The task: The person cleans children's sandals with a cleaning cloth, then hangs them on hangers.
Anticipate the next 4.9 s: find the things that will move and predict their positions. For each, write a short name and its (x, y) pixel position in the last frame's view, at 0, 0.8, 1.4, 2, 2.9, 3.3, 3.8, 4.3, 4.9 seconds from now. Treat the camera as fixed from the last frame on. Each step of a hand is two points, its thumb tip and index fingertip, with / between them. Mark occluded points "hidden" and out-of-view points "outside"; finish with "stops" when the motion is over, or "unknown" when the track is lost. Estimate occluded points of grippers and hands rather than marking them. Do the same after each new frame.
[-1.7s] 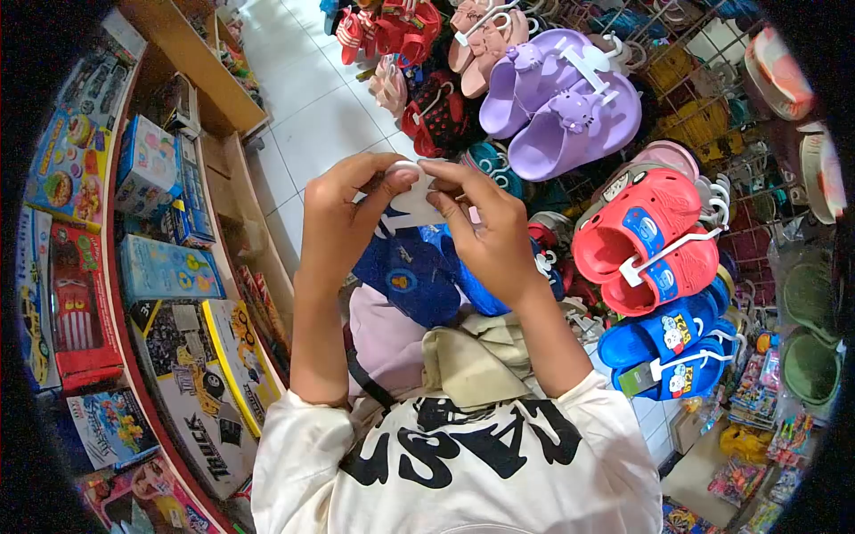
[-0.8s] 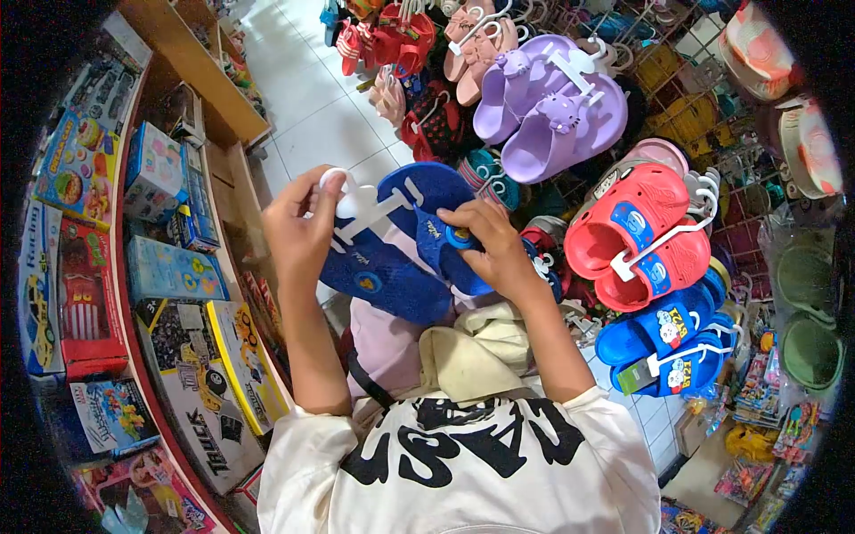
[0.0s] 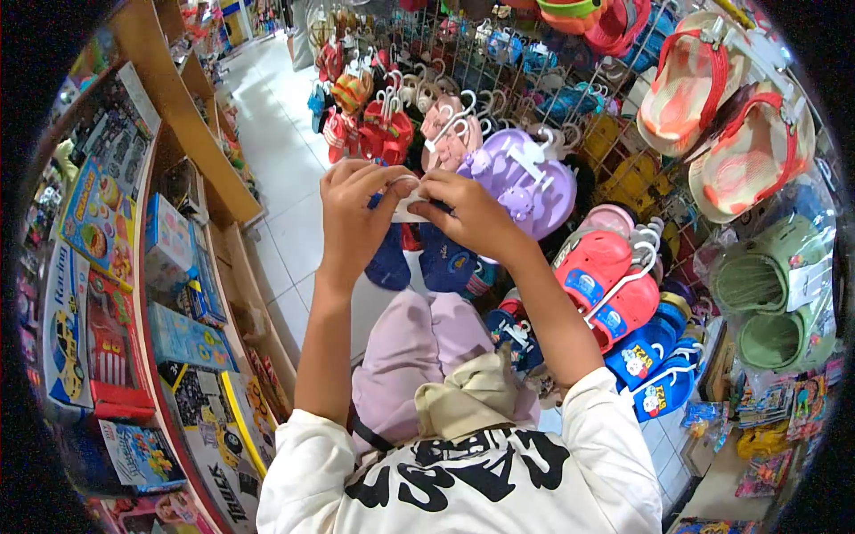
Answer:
dark blue flip-flops on a white hanger: (425, 256) (444, 114) (451, 74) (452, 69) (429, 40) (420, 41) (420, 30) (417, 37) (405, 41)
red sandals: hidden hidden outside outside outside outside (365, 2) (367, 2) outside
left hand: (408, 184)/(405, 174) (366, 4)/(378, 22) outside outside outside outside outside outside outside
right hand: (414, 213)/(420, 199) (455, 50)/(465, 60) (444, 21)/(456, 25) (446, 13)/outside outside outside outside outside outside

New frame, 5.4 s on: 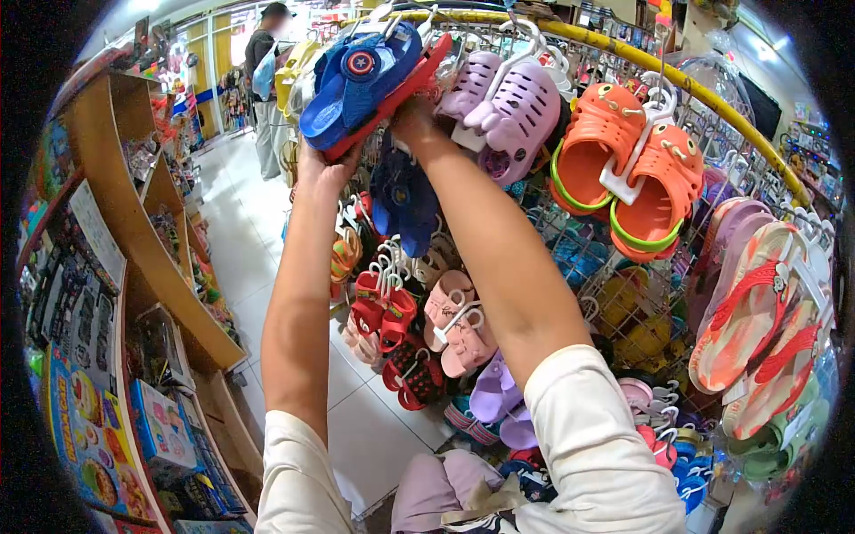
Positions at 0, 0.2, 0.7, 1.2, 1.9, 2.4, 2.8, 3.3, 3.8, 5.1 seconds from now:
dark blue flip-flops on a white hanger: (402, 198) (390, 195) (403, 181) (419, 171) (429, 143) (431, 150) (427, 137) (421, 140) (429, 146) hidden
blue sandals with star shield badges: (358, 84) (349, 78) (342, 71) (337, 67) (371, 91) (385, 97) (373, 93) (380, 93) (381, 95) (432, 46)
red sandals: (398, 97) (389, 93) (375, 91) (373, 90) (415, 112) (431, 114) (403, 113) (413, 111) (423, 109) hidden
left hand: (311, 114)/(328, 106) (306, 108)/(324, 99) (294, 104)/(317, 100) (300, 107)/(322, 101) (316, 123)/(338, 114) (330, 135)/(353, 126) (322, 134)/(343, 125) (329, 134)/(350, 128) (334, 144)/(354, 133) (458, 194)/(437, 174)
right hand: (376, 90)/(385, 79) (375, 82)/(385, 72) (375, 72)/(388, 66) (412, 48)/(425, 46) (447, 22)/(469, 19) (446, 33)/(465, 29) (459, 42)/(476, 37) (451, 52)/(465, 46) (459, 59)/(469, 54) (354, 73)/(368, 37)

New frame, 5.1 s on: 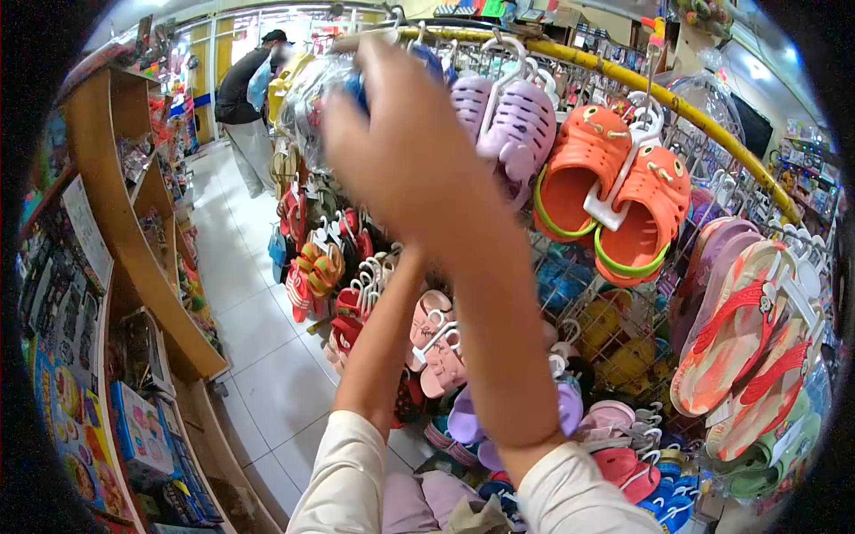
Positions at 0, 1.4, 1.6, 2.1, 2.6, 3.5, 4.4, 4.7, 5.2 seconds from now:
dark blue flip-flops on a white hanger: hidden (420, 167) (418, 166) hidden hidden hidden (475, 79) stops
blue sandals with star shield badges: (421, 64) (380, 110) (380, 109) (382, 108) (392, 110) stops
red sandals: hidden (415, 133) (414, 127) (394, 161) hidden hidden (403, 185) stops
left hand: (441, 214)/(421, 193) (433, 178)/(403, 149) (432, 183)/(405, 154) (442, 176)/(421, 152) (464, 201)/(452, 183) (389, 446)/(382, 451) (401, 471)/(393, 467) (402, 471)/(399, 468) (405, 467)/(403, 466)
right hand: (329, 92)/(346, 55) (433, 206)/(447, 184) (446, 193)/(456, 174) (442, 183)/(454, 161) (497, 192)/(475, 164) (462, 328)/(460, 312) (428, 183)/(435, 173) (433, 180)/(439, 169) (443, 184)/(449, 173)

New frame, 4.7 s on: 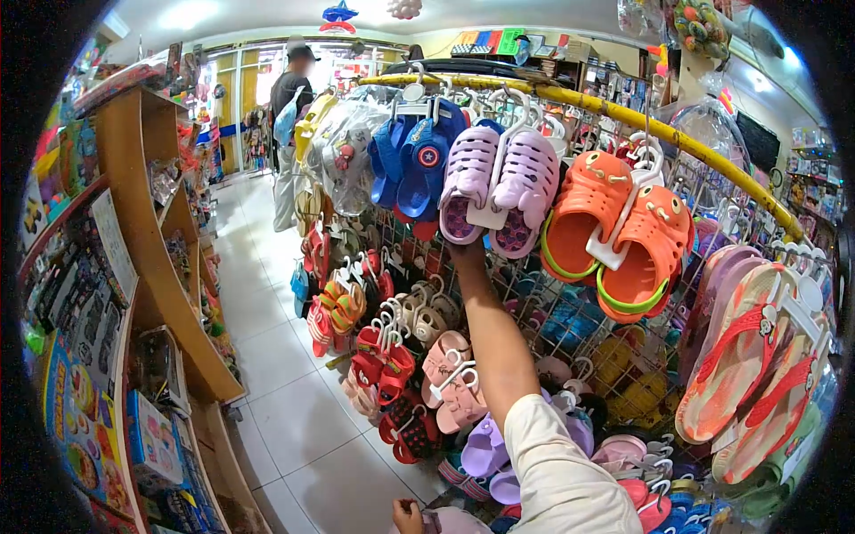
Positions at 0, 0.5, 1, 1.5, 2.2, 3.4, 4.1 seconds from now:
left hand: (413, 503)/(410, 500) (416, 499)/(415, 499) (436, 500)/(430, 498) (419, 488)/(417, 488) (429, 183)/(422, 168) (424, 249)/(428, 250) (455, 266)/(451, 262)
right hand: (452, 224)/(458, 214) (462, 228)/(467, 217) (481, 229)/(484, 217) (441, 293)/(453, 282) outside (476, 97)/(476, 94) (471, 128)/(473, 125)

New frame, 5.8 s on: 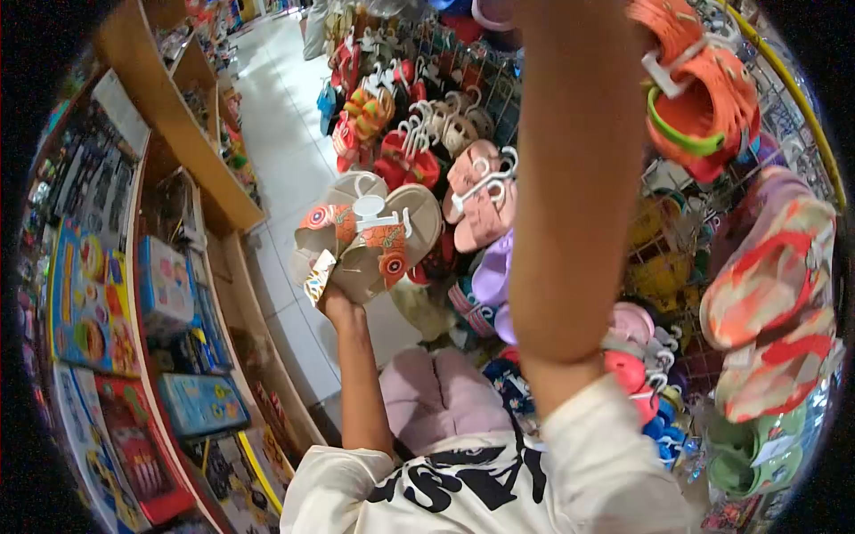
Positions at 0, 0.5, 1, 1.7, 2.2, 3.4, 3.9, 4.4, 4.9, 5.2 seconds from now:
beige sandal with orange strap and tag: (327, 227) (419, 401) (439, 419) (439, 419) (439, 419) (413, 410) (414, 421) (404, 418) stops
beige sandal with orange strap: (385, 250) (445, 458) (436, 457) (436, 457) (436, 457) (442, 468) stops
white plastic sandal hanger: (370, 210) (463, 421) (460, 434) (460, 434) (460, 434) (460, 434) (460, 434) (460, 434) (450, 437) (453, 411)
pale yellow cleaning cloth: (422, 307) (422, 307) (422, 307) (416, 307) (403, 321) (499, 450) (509, 470) (502, 471) (509, 482) (509, 482)
left hand: (323, 280)/(320, 272) (389, 421)/(385, 420) (393, 403)/(379, 385) (408, 367)/(399, 355) (420, 366)/(380, 341) (435, 455)/(435, 434) (416, 452)/(407, 450) (430, 433)/(416, 423) (408, 425)/(399, 421) (415, 427)/(407, 423)
right hand: (270, 26)/outside (480, 431)/(485, 415) (430, 312)/(428, 307) (433, 339)/(433, 328) (407, 314)/(412, 306) (522, 421)/(523, 401) (494, 493)/(512, 478) (475, 437)/(477, 414) (460, 426)/(458, 419) (472, 404)/(473, 401)

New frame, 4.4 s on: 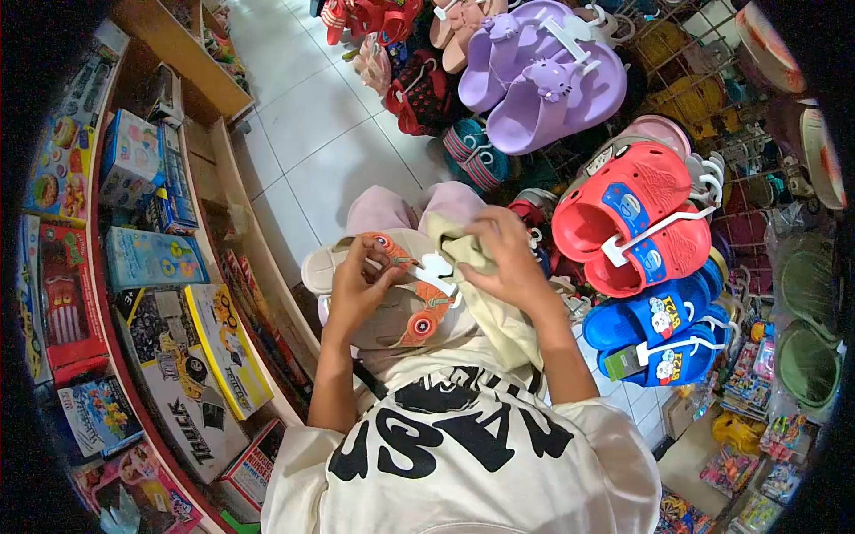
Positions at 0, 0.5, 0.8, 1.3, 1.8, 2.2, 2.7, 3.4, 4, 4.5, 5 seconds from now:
beige sandal with orange strap and tag: (374, 258) (364, 252) (367, 251) (378, 258) (374, 264) (380, 267) (384, 276) (367, 264) (364, 252) (377, 265) (384, 264)
white plastic sandal hanger: (436, 271) (429, 278) (435, 244) (439, 254) (438, 264) (552, 241) (661, 221) (665, 214) stops
pale yellow cleaning cloth: (492, 300) (502, 321) (502, 321) (502, 321) (502, 321) (502, 321) (502, 321) (498, 303) (464, 289) (465, 283) (490, 289)
left hand: (401, 269)/(382, 252) (373, 256)/(360, 250) (381, 259)/(371, 253) (393, 270)/(383, 252) (420, 276)/(410, 240) (432, 270)/(408, 200) (401, 280)/(399, 249) (395, 299)/(392, 265) (397, 270)/(385, 243) (406, 282)/(389, 260) (412, 283)/(394, 251)
right hand: (459, 269)/(461, 231) (441, 260)/(440, 253) (459, 233)/(461, 231) (462, 249)/(454, 239) (476, 251)/(469, 234) (571, 274)/(579, 265) (653, 273)/(689, 259) (495, 268)/(498, 249) (423, 262)/(413, 249) (438, 253)/(423, 233) (471, 273)/(460, 254)

